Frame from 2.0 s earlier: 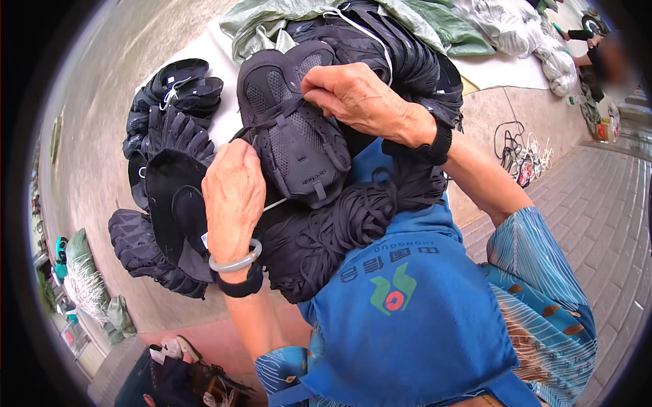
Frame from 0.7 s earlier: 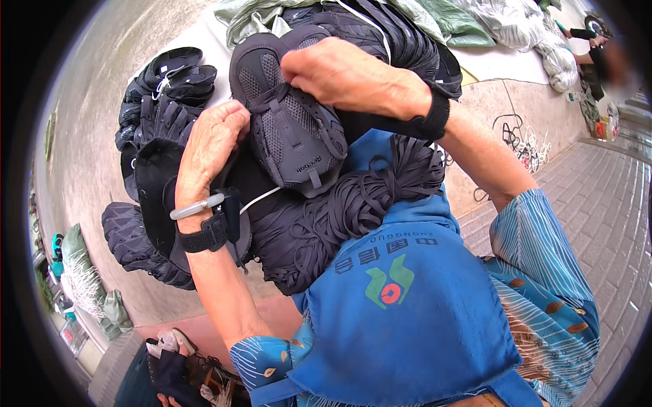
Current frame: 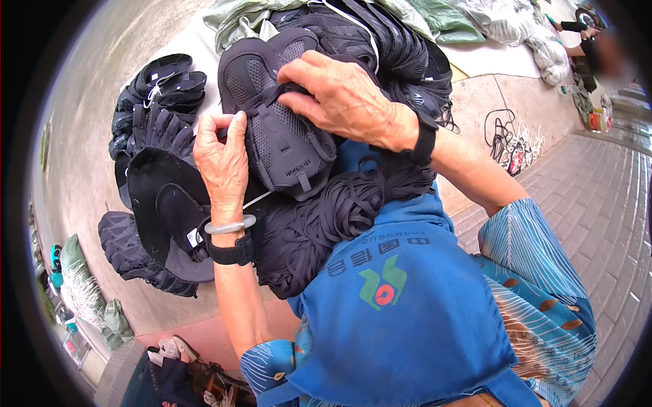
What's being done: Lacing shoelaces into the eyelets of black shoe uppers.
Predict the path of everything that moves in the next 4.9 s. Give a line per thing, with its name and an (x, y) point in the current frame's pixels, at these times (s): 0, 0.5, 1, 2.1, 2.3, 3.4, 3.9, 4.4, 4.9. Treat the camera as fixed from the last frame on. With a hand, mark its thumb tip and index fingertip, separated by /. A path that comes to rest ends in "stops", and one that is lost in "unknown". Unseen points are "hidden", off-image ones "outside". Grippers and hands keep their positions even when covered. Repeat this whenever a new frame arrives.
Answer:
flat black shoelace: (265, 100) (267, 97) (270, 93) (281, 96) (276, 95) (253, 114) stops
left hand: (242, 112)/(235, 123) (272, 107)/(242, 104) (282, 104)/(258, 107) (284, 105)/(275, 106) (275, 112)/(270, 110) (259, 132)/(236, 105) (246, 136)/(240, 108) (244, 135)/(243, 108) (248, 112)/(244, 113)
right hand: (287, 102)/(294, 80) (301, 112)/(303, 92) (307, 105)/(308, 88) (301, 116)/(306, 106) (301, 114)/(302, 95) (270, 128)/(275, 117) (267, 128)/(275, 114) (264, 123)/(274, 109) (264, 122)/(275, 109)

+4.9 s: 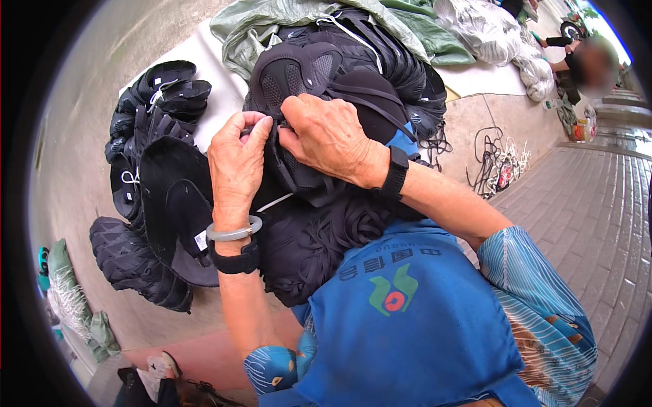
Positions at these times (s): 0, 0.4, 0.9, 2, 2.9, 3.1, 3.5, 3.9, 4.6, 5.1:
flat black shoelace: (275, 122) (274, 118) (271, 119) (269, 124) (258, 130) (260, 130) (262, 134) (294, 111) (341, 127) (539, 175)
left hand: (269, 120)/(263, 122) (263, 114)/(258, 117) (263, 124)/(254, 115) (253, 143)/(261, 121) (259, 138)/(262, 123) (257, 141)/(261, 119) (261, 144)/(261, 125) (316, 165)/(272, 130) (309, 173)/(264, 143) (311, 101)/(345, 103)
right hand: (284, 132)/(297, 120) (283, 133)/(295, 120) (280, 132)/(291, 119) (282, 140)/(288, 128) (276, 138)/(280, 130) (283, 135)/(287, 130) (282, 138)/(284, 131) (327, 140)/(333, 131) (431, 95)/(430, 109) (644, 199)/(641, 200)

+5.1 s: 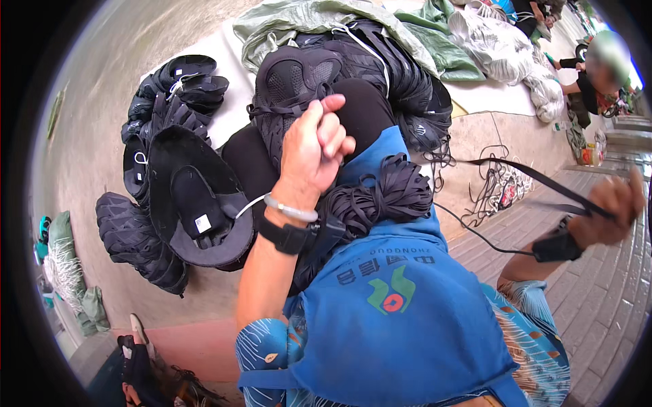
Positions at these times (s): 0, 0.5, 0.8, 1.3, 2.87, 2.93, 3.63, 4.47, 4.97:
flat black shoelace: (520, 171) (376, 187) (328, 172) (307, 164) (261, 115) (244, 121) (324, 208) (300, 117) (319, 109)
left hand: (314, 99)/(345, 103) (438, 252)/(432, 255) (293, 145)/(305, 163) (306, 133)/(310, 140) (152, 159)/(159, 151) (145, 163)/(150, 158) (352, 257)/(356, 258) (117, 315)/(121, 322) (131, 403)/(125, 391)
right hand: (640, 202)/(637, 203) (316, 143)/(316, 167) (337, 190)/(348, 214) (336, 178)/(341, 178) (474, 69)/(468, 64) (499, 76)/(495, 70) (322, 168)/(307, 174) (382, 96)/(375, 104) (414, 74)/(409, 78)

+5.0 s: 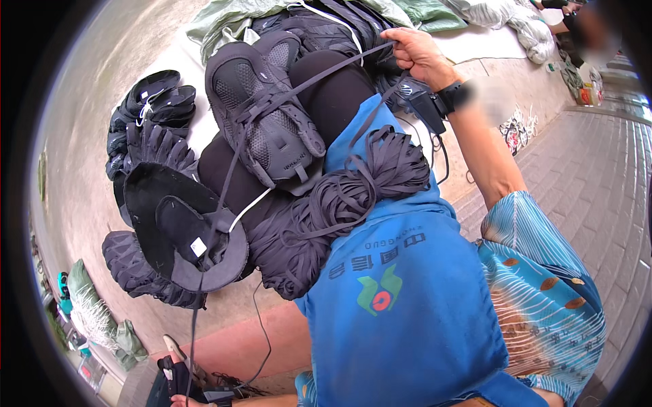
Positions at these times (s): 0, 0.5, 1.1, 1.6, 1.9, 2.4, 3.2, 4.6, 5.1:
flat black shoelace: (280, 100) (284, 104) (277, 107) (263, 113) (251, 115) (256, 116) (275, 111) (270, 112) (267, 116)
left hand: outside (216, 178)/(208, 161) (229, 142)/(227, 148) (213, 126)/(219, 136) (216, 130)/(223, 141) (215, 128)/(221, 137) (201, 159)/(203, 156) (240, 160)/(236, 152) (234, 143)/(230, 137)
right hand: (383, 34)/(379, 39) (369, 151)/(353, 147) (364, 136)/(360, 130) (309, 105)/(303, 89) (279, 133)/(284, 117) (314, 119)/(310, 113) (360, 120)/(347, 114) (386, 119)/(389, 112) (358, 142)/(350, 136)

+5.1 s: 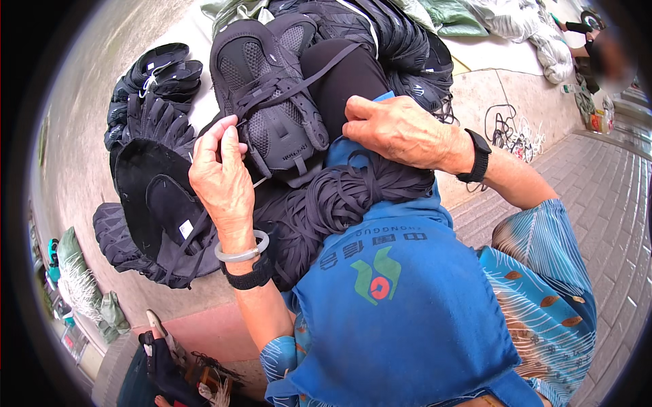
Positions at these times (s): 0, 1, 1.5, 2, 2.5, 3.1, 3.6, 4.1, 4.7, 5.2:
flat black shoelace: (270, 100) (270, 98) (268, 95) (260, 96) (257, 97) (263, 89) (268, 88) (273, 81) (261, 90) (244, 111)
left hand: (233, 125)/(229, 118) (231, 117)/(219, 113) (237, 118)/(229, 119) (245, 133)/(229, 115) (227, 130)/(225, 113) (263, 115)/(247, 116) (279, 109)/(266, 110) (288, 102)/(275, 93) (260, 123)/(255, 122) (252, 129)/(237, 110)
right hand: (363, 138)/(356, 131) (327, 108)/(332, 101) (306, 91)/(312, 87) (296, 80)/(303, 78) (278, 86)/(294, 79) (301, 125)/(298, 81) (305, 115)/(305, 92) (301, 104)/(308, 92) (299, 111)/(297, 94) (273, 121)/(277, 109)

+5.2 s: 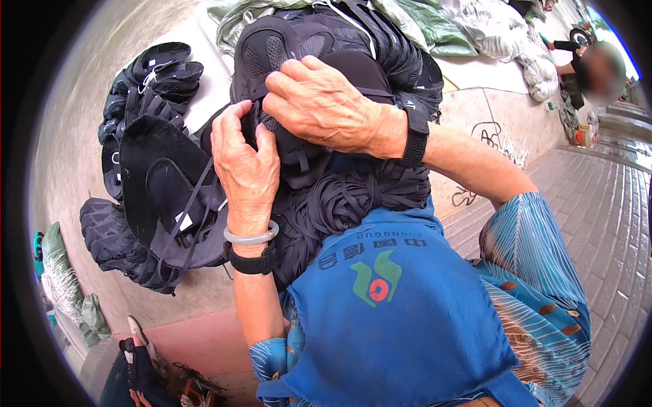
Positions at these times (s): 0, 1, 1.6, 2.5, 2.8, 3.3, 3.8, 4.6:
flat black shoelace: (257, 106) (244, 114) (292, 201) (306, 170) (342, 169) (307, 188) (298, 143) (353, 185)
left hand: (261, 126)/(249, 105) (247, 122)/(241, 113) (288, 114)/(311, 123) (364, 220)/(367, 229) (338, 224)/(358, 219) (287, 109)/(312, 112) (291, 167)/(307, 183) (421, 245)/(416, 251)
right hand: (284, 118)/(289, 108) (261, 122)/(262, 115) (390, 259)/(382, 254) (269, 132)/(267, 157) (332, 183)/(334, 202) (357, 259)/(350, 237) (319, 142)/(335, 127) (305, 162)/(299, 190)

